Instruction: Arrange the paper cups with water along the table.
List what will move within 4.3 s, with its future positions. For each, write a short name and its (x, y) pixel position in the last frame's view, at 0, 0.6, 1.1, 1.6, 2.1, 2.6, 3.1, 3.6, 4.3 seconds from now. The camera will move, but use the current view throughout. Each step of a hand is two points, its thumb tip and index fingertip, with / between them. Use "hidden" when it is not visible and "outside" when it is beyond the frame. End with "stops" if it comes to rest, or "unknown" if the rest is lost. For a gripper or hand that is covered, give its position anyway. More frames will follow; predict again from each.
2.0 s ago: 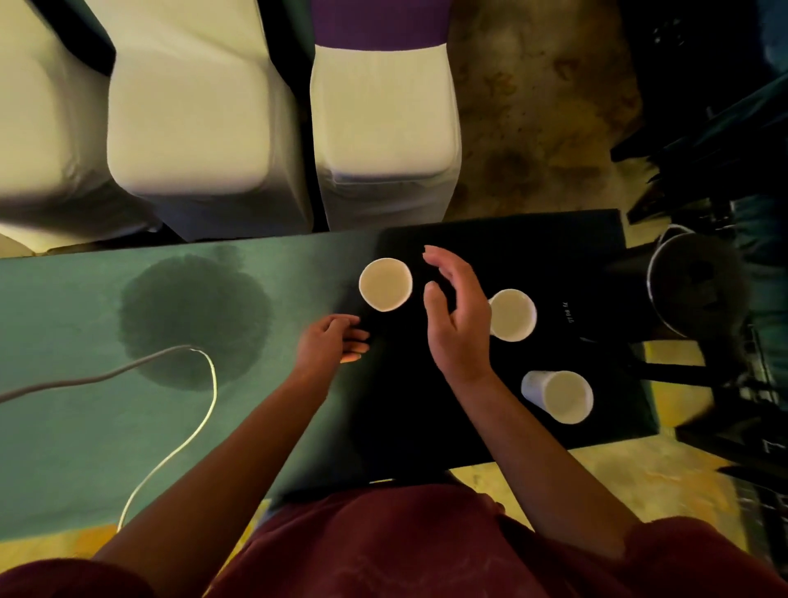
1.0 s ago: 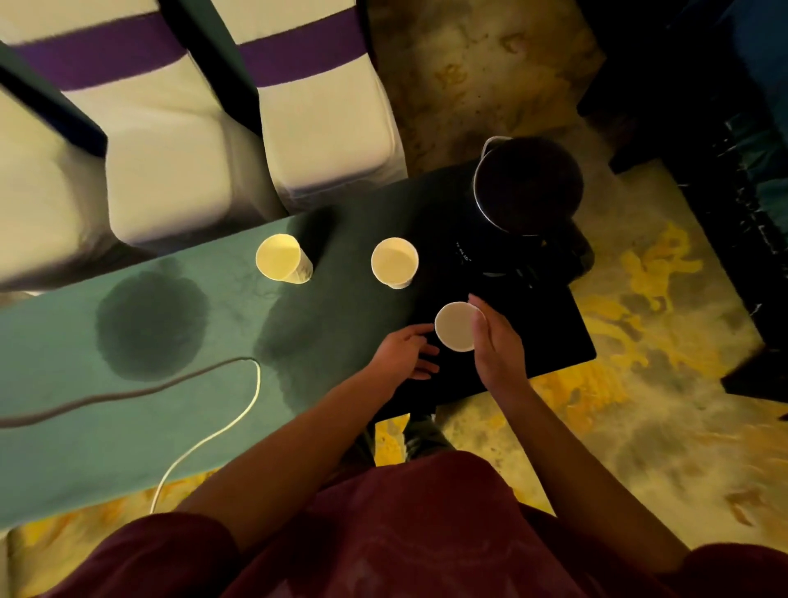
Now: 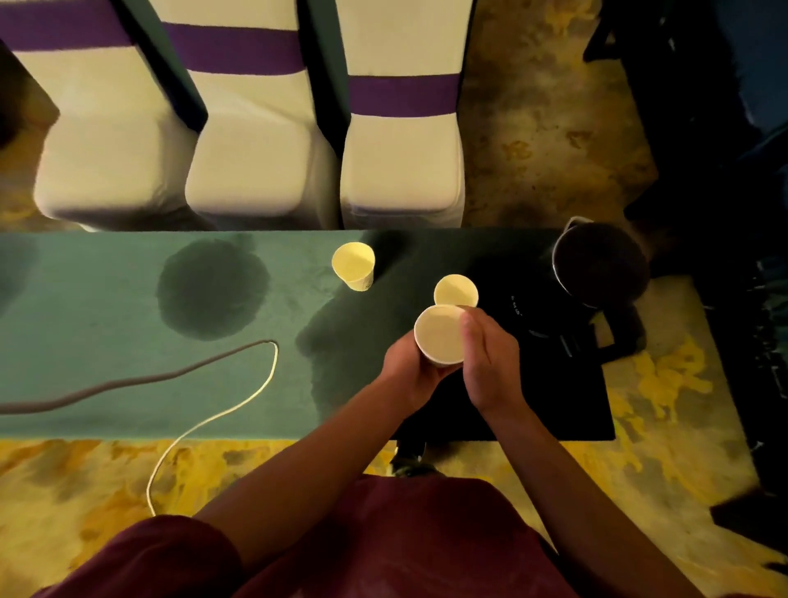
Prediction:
white paper cup: (441, 335) (278, 292) (202, 265) (187, 257) (191, 255) (197, 259) stops
left hand: (441, 326)/(446, 328) (280, 284)/(295, 287) (211, 260)/(217, 258) (196, 251)/(197, 253) (166, 267)/(184, 264) (162, 285)/(174, 280) (177, 313)/(193, 310) (281, 345)/(295, 348) (390, 327)/(405, 331)
right hand: (468, 316)/(449, 312) (288, 267)/(270, 261) (208, 241)/(194, 236) (192, 235)/(182, 233) (203, 238)/(199, 238) (204, 242)/(208, 240) (229, 237)/(238, 223) (388, 328)/(398, 305) (475, 287)/(482, 278)

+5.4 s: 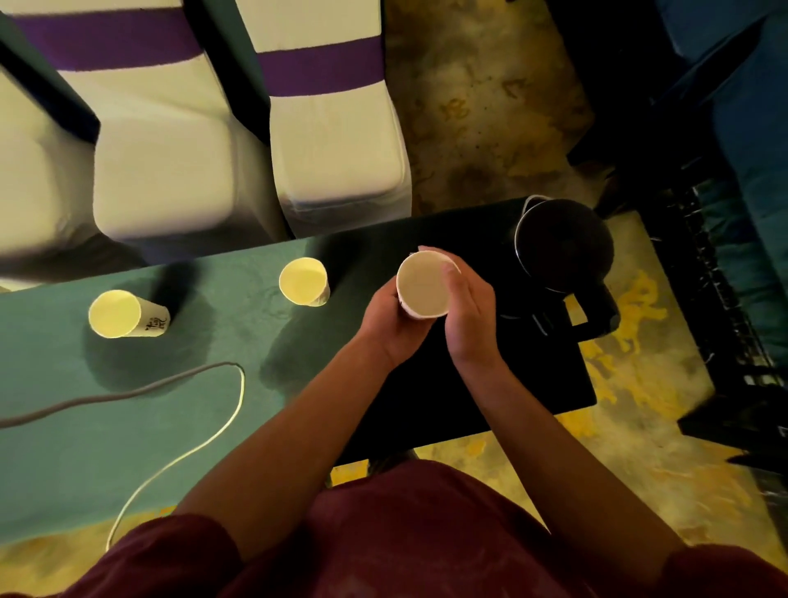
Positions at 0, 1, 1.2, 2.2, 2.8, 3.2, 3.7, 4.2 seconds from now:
white paper cup: (426, 285) (28, 448) outside outside outside outside outside outside
left hand: (416, 273)/(434, 273) (58, 409)/(71, 409) outside outside outside outside outside outside
right hand: (449, 263)/(426, 252) (31, 421)/(11, 405) outside outside outside outside outside outside

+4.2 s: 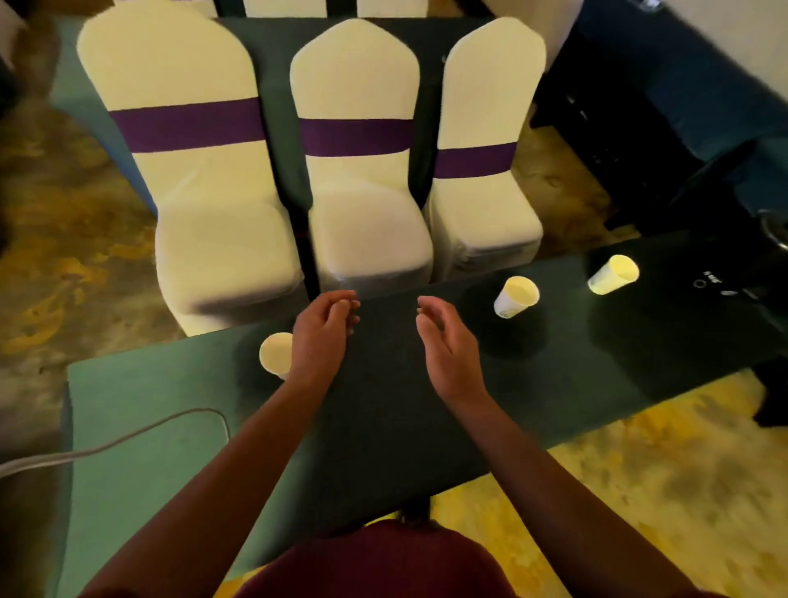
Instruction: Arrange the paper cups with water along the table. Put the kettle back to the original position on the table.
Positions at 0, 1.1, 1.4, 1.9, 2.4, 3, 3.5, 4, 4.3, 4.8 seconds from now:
black electric kettle: (751, 256) (751, 256) (751, 256) (751, 256) (751, 256) (751, 256) (751, 256) (746, 252) (767, 254) outside
left hand: (341, 303)/(356, 295) outside outside outside outside (772, 191)/(767, 193) (776, 202)/(781, 206) (780, 202)/outside outside outside
right hand: (421, 317)/(420, 298) outside outside outside outside outside outside (787, 275)/(778, 276) outside outside

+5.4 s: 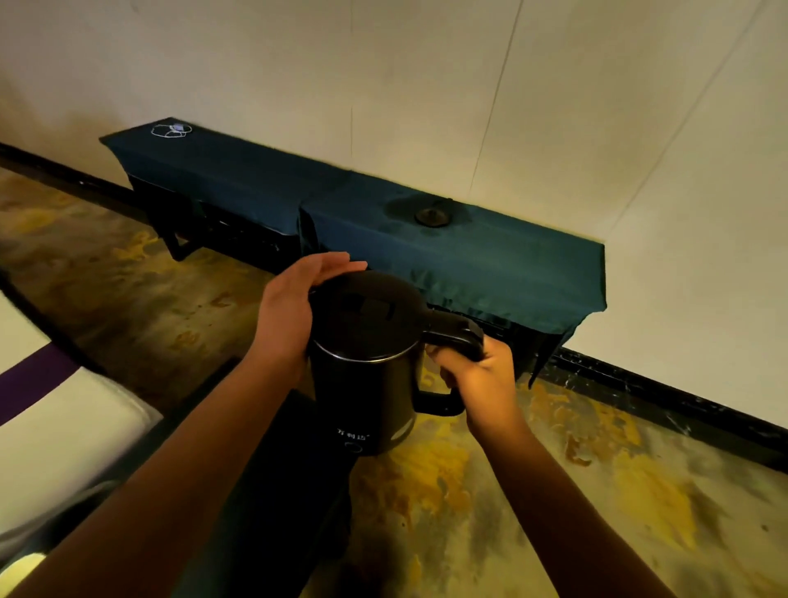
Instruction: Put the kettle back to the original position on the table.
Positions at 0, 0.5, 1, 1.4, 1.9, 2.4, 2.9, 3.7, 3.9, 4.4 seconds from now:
black electric kettle: (366, 361) (426, 346) (485, 287) (489, 251) (467, 203) (453, 170) (431, 153) (439, 168) (440, 180) (444, 187)
left hand: (317, 261)/(349, 263) (401, 234)/(428, 250) (485, 194)/(494, 207) (473, 174)/(495, 183) (453, 137)/(471, 145) (441, 112)/(451, 119) (430, 109)/(436, 112) (431, 135)/(437, 136) (433, 146)/(437, 146) (438, 152)/(438, 152)
right hand: (431, 350)/(432, 343) (491, 339)/(490, 339) (541, 280)/(542, 269) (537, 241)/(540, 237) (506, 196)/(510, 192) (484, 160)/(490, 152) (456, 151)/(455, 141) (459, 163)/(461, 165) (460, 173)/(463, 180) (464, 185)/(466, 190)

